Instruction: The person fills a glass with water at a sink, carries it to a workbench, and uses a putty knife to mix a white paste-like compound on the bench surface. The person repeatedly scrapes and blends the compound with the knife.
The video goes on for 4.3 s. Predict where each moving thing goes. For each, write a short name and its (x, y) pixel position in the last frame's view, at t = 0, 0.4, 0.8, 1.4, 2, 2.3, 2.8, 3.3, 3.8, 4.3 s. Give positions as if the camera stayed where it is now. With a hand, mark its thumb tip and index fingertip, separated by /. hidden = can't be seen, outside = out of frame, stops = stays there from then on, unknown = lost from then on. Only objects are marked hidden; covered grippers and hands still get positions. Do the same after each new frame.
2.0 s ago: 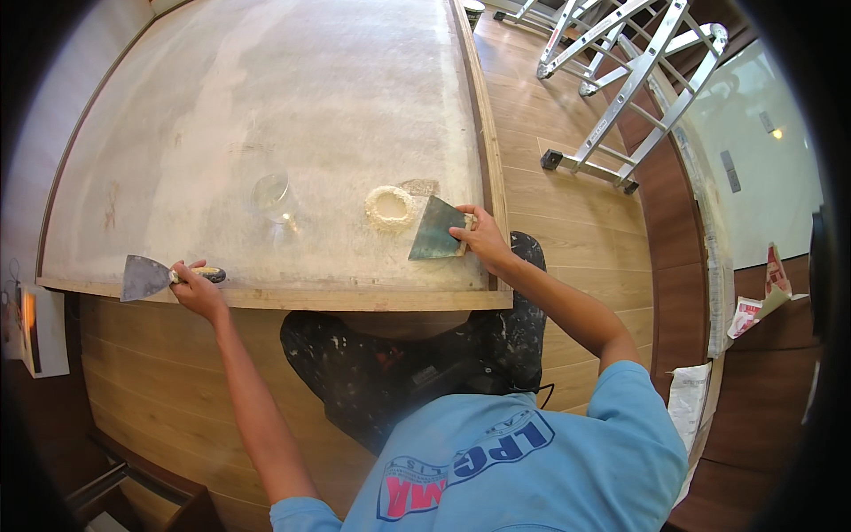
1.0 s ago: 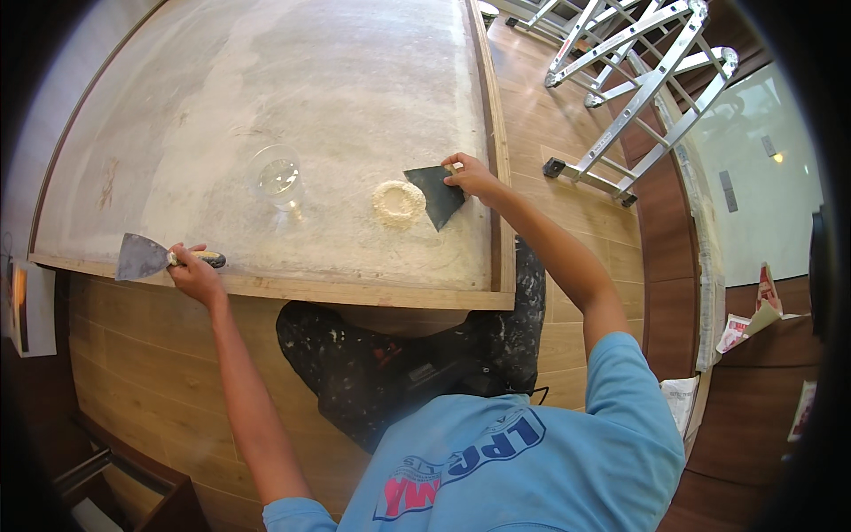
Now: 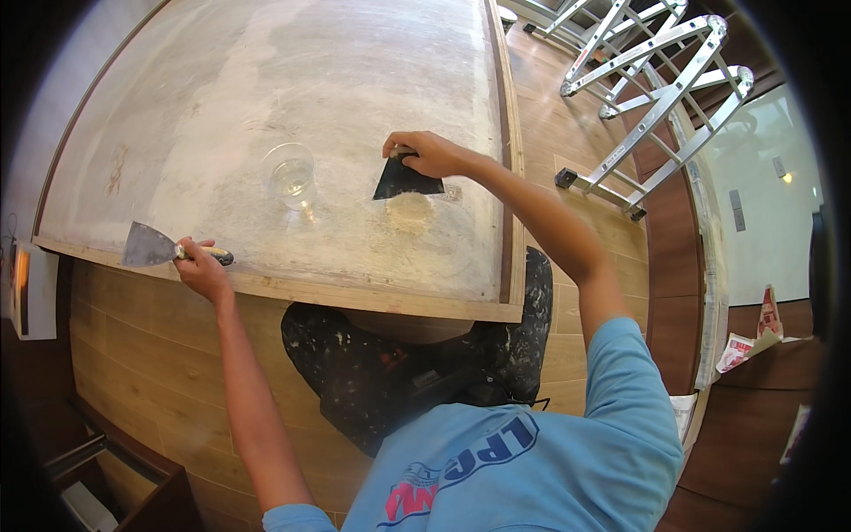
wide dark scraper: (406, 177) (464, 213) (443, 215) (438, 172) (452, 191) (434, 202) (456, 230) (403, 193) (405, 197) (413, 209)
lump of cream-colored putty: (408, 209) (414, 209) (408, 209) (402, 207) (407, 210) (400, 211) (410, 216) (397, 216) (395, 208) (394, 221)
right hand: (410, 159)/(390, 155) (475, 200)/(477, 187) (452, 202)/(454, 189) (435, 155)/(426, 147) (450, 174)/(445, 165) (430, 182)/(423, 172) (466, 214)/(466, 205) (415, 185)/(410, 176) (415, 191)/(408, 190) (435, 205)/(424, 202)

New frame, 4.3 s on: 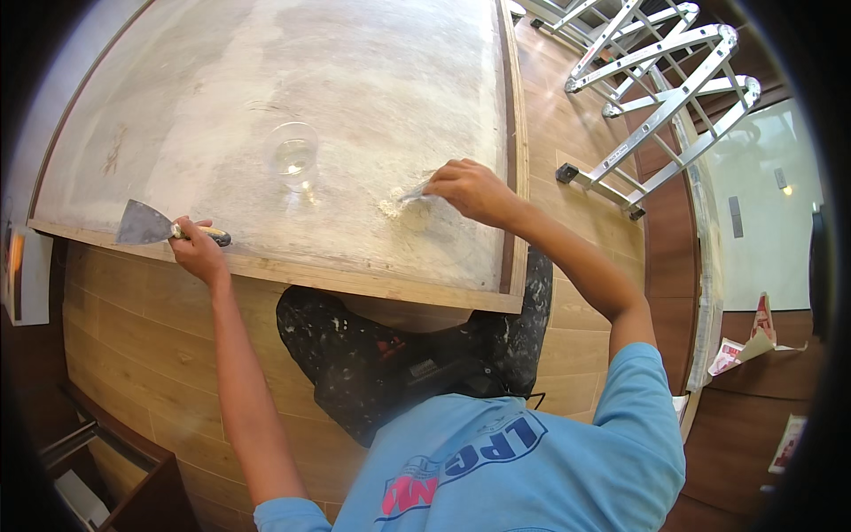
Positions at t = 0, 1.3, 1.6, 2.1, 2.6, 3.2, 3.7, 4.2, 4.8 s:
metal putty knife with yellow-black handle: (162, 227) (162, 229) (163, 228) (162, 228) (163, 223) (196, 190) (231, 207) hidden hidden
wide dark scraper: (416, 194) (451, 171) (404, 180) (440, 203) (446, 208) (458, 207) (445, 222) (458, 221) (453, 220)
lump of cream-colored putty: (396, 206) (403, 206) (401, 206) (410, 213) (410, 218) (401, 210) (410, 204) (411, 211) (403, 211)
left hand: (181, 217)/(189, 219) (182, 217)/(191, 220) (182, 217)/(191, 220) (181, 217)/(191, 220) (183, 213)/(193, 220) (203, 203)/(192, 215) (228, 233)/(207, 220) (292, 188)/(232, 171) (316, 160)/(253, 156)
right hand: (439, 191)/(428, 188) (442, 152)/(440, 147) (388, 166)/(383, 160) (432, 184)/(429, 175) (438, 191)/(433, 182) (464, 189)/(459, 182) (456, 199)/(455, 189) (473, 201)/(473, 189) (468, 200)/(469, 186)

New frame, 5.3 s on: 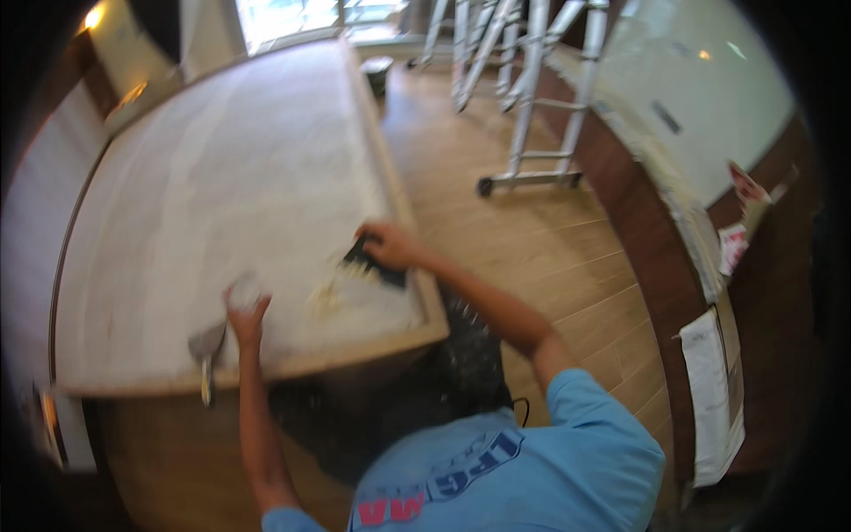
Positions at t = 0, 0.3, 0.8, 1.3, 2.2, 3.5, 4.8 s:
wide dark scraper: (375, 261) (367, 271) (349, 284) (367, 274) (375, 277) stops
clear plastic cup: (246, 294) (267, 291) (273, 291) (279, 293) (287, 283) stops
left hand: (267, 296)/(238, 281) (292, 298)/(259, 278) (294, 302)/(262, 279) (295, 308)/(268, 281) (293, 302)/(275, 271) stops
right hand: (368, 248)/(359, 238) (341, 268)/(348, 252) (325, 280)/(331, 264) (344, 262)/(357, 249) (363, 259)/(374, 249) stops

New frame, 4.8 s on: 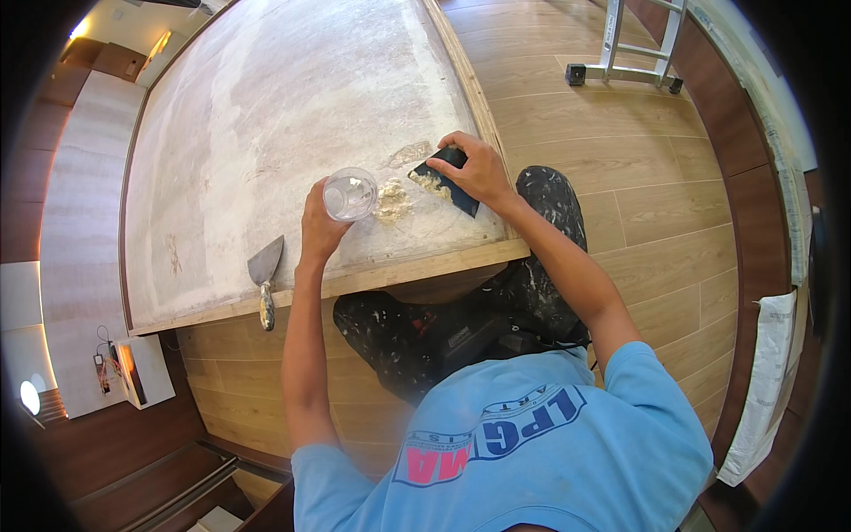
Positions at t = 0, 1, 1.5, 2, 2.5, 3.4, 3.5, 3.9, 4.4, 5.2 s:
metal putty knife with yellow-black handle: (265, 275) (265, 275) (265, 275) (265, 275) (265, 275) (215, 271) (214, 267) (219, 260) (225, 254) (224, 253)
wide dark scraper: (447, 177) (447, 181) (448, 187) (402, 180) (430, 174) (367, 190) (378, 205) (373, 188) stops
clear plastic cup: (348, 196) (340, 196) (290, 221) stops
lump of cream-colored putty: (391, 201) (391, 201) (391, 201) (379, 201) (385, 202) (355, 208) (361, 206) (362, 203) (368, 205) (368, 212)
left hand: (357, 209)/(334, 181) (359, 213)/(331, 185) (319, 219)/(281, 214) (321, 217)/(282, 211) (276, 266)/(246, 258) (233, 265)/(217, 274) (235, 264)/(218, 272) (240, 263)/(223, 266) stops
right hand: (430, 161)/(444, 147) (430, 165)/(445, 152) (447, 169)/(445, 152) (396, 173)/(386, 161) (421, 164)/(419, 151) (375, 189)/(376, 191) (392, 198)/(388, 201) (398, 181)/(380, 184) (389, 175)/(379, 178) (394, 182)/(383, 185)

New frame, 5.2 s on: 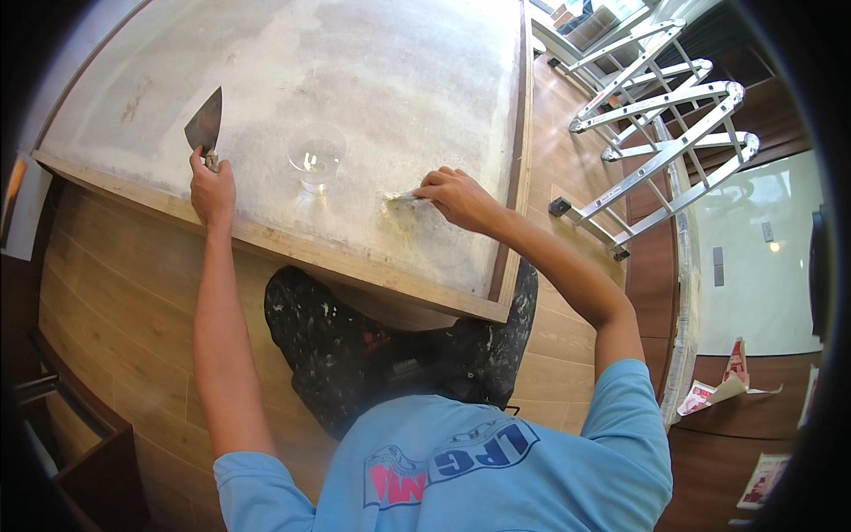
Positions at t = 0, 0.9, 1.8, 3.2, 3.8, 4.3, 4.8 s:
metal putty knife with yellow-black handle: (207, 136) (204, 138) (200, 136) (419, 240) (393, 195) (406, 245) (421, 242)
wide dark scraper: (408, 196) (425, 210) (421, 203) (453, 216) (486, 229) (424, 212) (478, 184)
lump of cream-colored putty: (398, 209) (394, 214) (400, 213) (457, 190) (415, 176) (427, 220) (408, 213)
left hand: (220, 160)/(200, 148) (218, 161)/(197, 150) (215, 160)/(194, 150) (401, 264)/(383, 239) (381, 217)/(365, 191) (390, 263)/(377, 238) (412, 271)/(395, 248)
right hand: (432, 201)/(417, 195) (442, 221)/(419, 221) (438, 206)/(418, 204) (478, 209)/(453, 216) (498, 226)/(489, 226) (435, 211)/(431, 211) (507, 193)/(486, 192)

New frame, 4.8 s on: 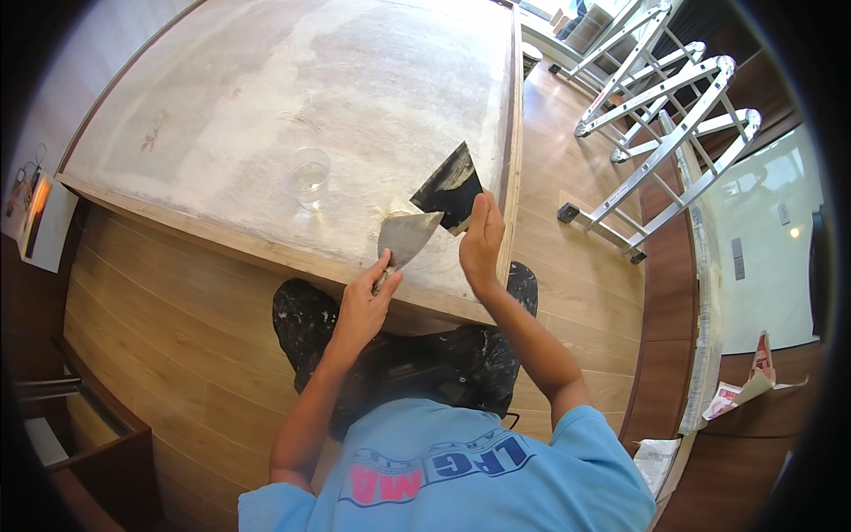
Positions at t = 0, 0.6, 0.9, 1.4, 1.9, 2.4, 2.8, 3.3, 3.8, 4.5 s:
metal putty knife with yellow-black handle: (400, 247) (414, 233) (401, 221) (414, 219) (401, 221) (425, 227) (387, 215) (426, 264) (208, 216) (195, 173)
wide dark scraper: (452, 189) (438, 213) (465, 194) (440, 225) (485, 228) (452, 210) (510, 199) (457, 197) (430, 219) (420, 243)
left hand: (398, 276)/(385, 256) (410, 267)/(401, 244) (400, 255)/(389, 233) (410, 258)/(398, 229) (394, 256)/(382, 212) (411, 266)/(404, 219) (379, 251)/(369, 212) (399, 288)/(406, 252) (222, 230)/(214, 211) (207, 183)/(203, 177)
right hand: (480, 195)/(462, 196) (453, 226)/(442, 211) (483, 205)/(470, 200) (457, 228)/(446, 216) (482, 228)/(485, 242) (443, 221)/(445, 226) (531, 201)/(520, 205) (479, 189)/(475, 188) (444, 212)/(441, 217) (431, 240)/(432, 241)

